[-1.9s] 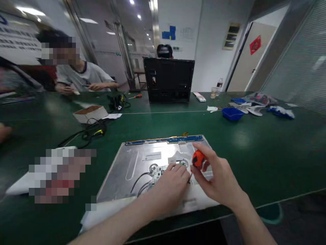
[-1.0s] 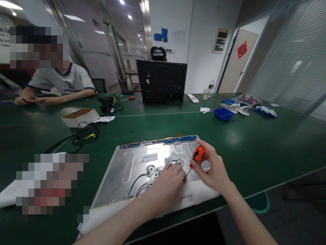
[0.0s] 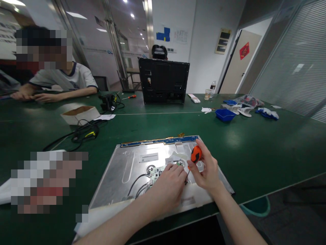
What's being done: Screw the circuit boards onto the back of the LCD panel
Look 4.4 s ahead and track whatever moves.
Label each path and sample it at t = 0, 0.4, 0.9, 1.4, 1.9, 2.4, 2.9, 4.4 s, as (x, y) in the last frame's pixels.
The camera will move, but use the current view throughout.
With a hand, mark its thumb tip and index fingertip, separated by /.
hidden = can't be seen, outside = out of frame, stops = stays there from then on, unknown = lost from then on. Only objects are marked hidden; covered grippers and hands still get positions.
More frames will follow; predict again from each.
orange and black screwdriver: (196, 156) (199, 157) (194, 159) (193, 156) (193, 159) (192, 158) (192, 159) (213, 183)
left hand: (181, 187)/(187, 183) (181, 188)/(187, 183) (182, 187)/(187, 183) (183, 184)/(187, 181) (181, 184)/(188, 181) (181, 184)/(186, 183) (178, 188)/(184, 183) (103, 214)/(107, 187)
right hand: (190, 161)/(197, 139) (192, 164)/(201, 143) (188, 165)/(195, 148) (190, 164)/(193, 145) (186, 165)/(192, 148) (191, 166)/(191, 145) (191, 166)/(192, 144) (211, 183)/(206, 174)

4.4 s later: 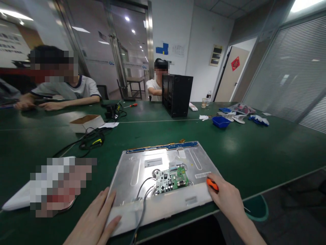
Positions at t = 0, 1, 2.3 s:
orange and black screwdriver: (213, 185) (223, 156) (226, 145)
silver LCD panel: (164, 179) (203, 164) (235, 152)
left hand: (111, 218)/(115, 192) (181, 194)/(173, 173) (226, 173)/(211, 157)
right hand: (212, 185)/(207, 177) (220, 157)/(219, 157) (223, 146)/(223, 148)

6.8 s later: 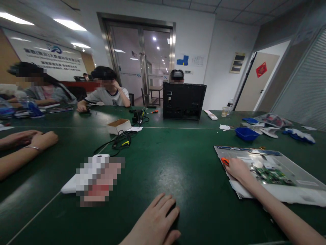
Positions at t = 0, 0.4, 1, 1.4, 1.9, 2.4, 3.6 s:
orange and black screwdriver: (225, 162) (204, 177) (155, 211) (231, 190) (221, 200) (205, 180) (200, 167)
silver LCD panel: (264, 171) (239, 177) (197, 186) (181, 187) (172, 189) stops
left hand: (175, 235)/(183, 212) (169, 177)/(173, 170) unknown

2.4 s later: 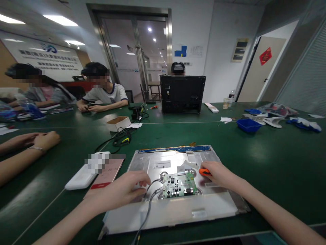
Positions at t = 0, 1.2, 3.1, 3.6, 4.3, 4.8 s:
orange and black screwdriver: (205, 173) (200, 160) (196, 157) (202, 185) (211, 201) (215, 198)
green circuit board with cables: (179, 185) (179, 185) (176, 163) (177, 179) (180, 185) (183, 184)
right hand: (205, 174)/(202, 174) (199, 162)/(196, 163) (188, 160)/(194, 166) (203, 184)/(190, 179) (210, 202)/(198, 185) (212, 200)/(201, 186)

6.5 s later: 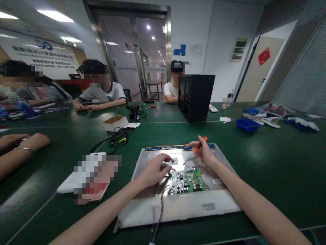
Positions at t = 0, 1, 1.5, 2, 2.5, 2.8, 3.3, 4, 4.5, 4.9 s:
orange and black screwdriver: (198, 148) (198, 152) (199, 154) (194, 147) (199, 149) (197, 151) (196, 152) (193, 154) (188, 149) (189, 149)
left hand: (170, 167)/(172, 163) (165, 168)/(170, 166) (168, 166)/(169, 167) (171, 169)/(172, 173) (173, 171)/(172, 176) (173, 176)/(175, 178) (170, 179)/(174, 178) (172, 180)/(175, 180) stops
right hand: (198, 135)/(188, 149) (198, 141)/(188, 155) (201, 141)/(191, 155) (199, 132)/(183, 147) (203, 133)/(187, 149) (201, 134)/(186, 150) (197, 136)/(185, 151) (194, 139)/(183, 155) (187, 134)/(178, 149) (189, 135)/(183, 148)

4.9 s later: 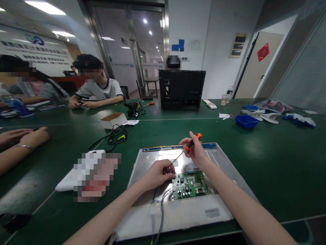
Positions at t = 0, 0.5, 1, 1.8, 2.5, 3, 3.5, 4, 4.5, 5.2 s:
orange and black screwdriver: (189, 145) (191, 143) (189, 142) (187, 143) (184, 142) (183, 143) (183, 143) (179, 148) (174, 151) (175, 151)
right hand: (188, 131)/(182, 145) (178, 144)/(182, 144) (176, 145)/(186, 135) (177, 146)/(190, 126) (175, 145)/(183, 127) (175, 147)/(182, 129) (174, 148)/(185, 128) (172, 153)/(178, 134) (172, 159)/(171, 139) (171, 157)/(171, 141)

